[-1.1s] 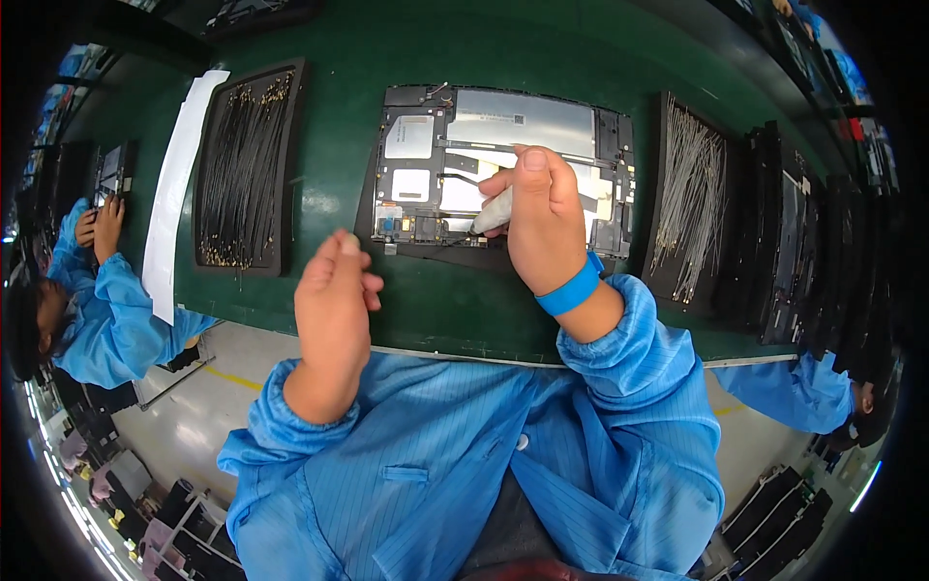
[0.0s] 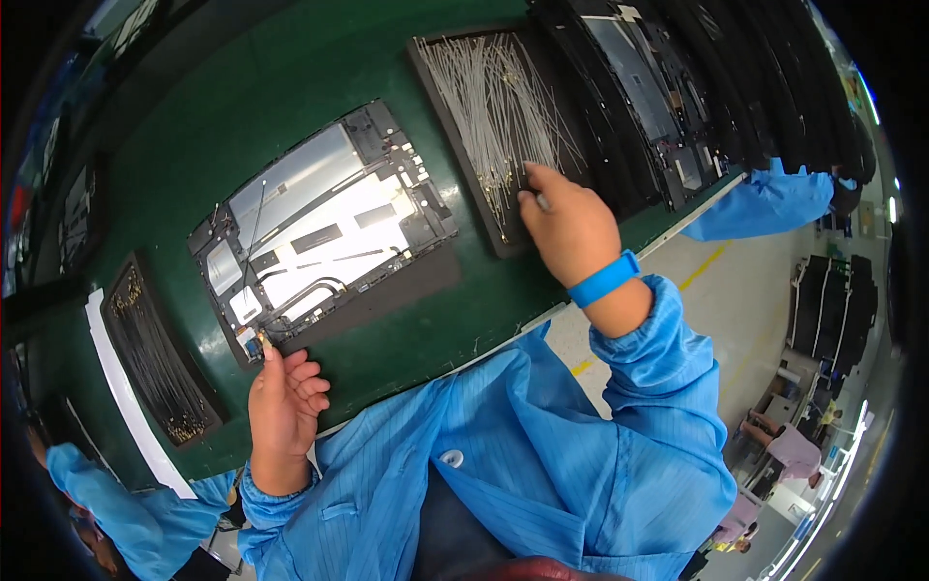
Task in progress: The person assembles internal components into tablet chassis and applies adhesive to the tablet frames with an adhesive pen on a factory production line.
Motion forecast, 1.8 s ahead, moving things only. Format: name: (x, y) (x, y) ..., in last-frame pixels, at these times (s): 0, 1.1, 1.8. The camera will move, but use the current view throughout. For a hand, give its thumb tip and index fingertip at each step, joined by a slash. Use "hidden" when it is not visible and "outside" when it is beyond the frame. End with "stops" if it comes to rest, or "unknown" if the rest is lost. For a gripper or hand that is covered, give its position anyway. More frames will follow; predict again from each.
white adhesive pen: hidden (456, 258) (411, 254)
thin gray antenna cable: hidden (413, 247) (393, 269)
left hand: (263, 349)/(303, 356) (373, 287)/(374, 268) (369, 296)/(373, 274)
right hand: (536, 190)/(537, 168) (445, 197)/(442, 178) (427, 226)/(425, 202)

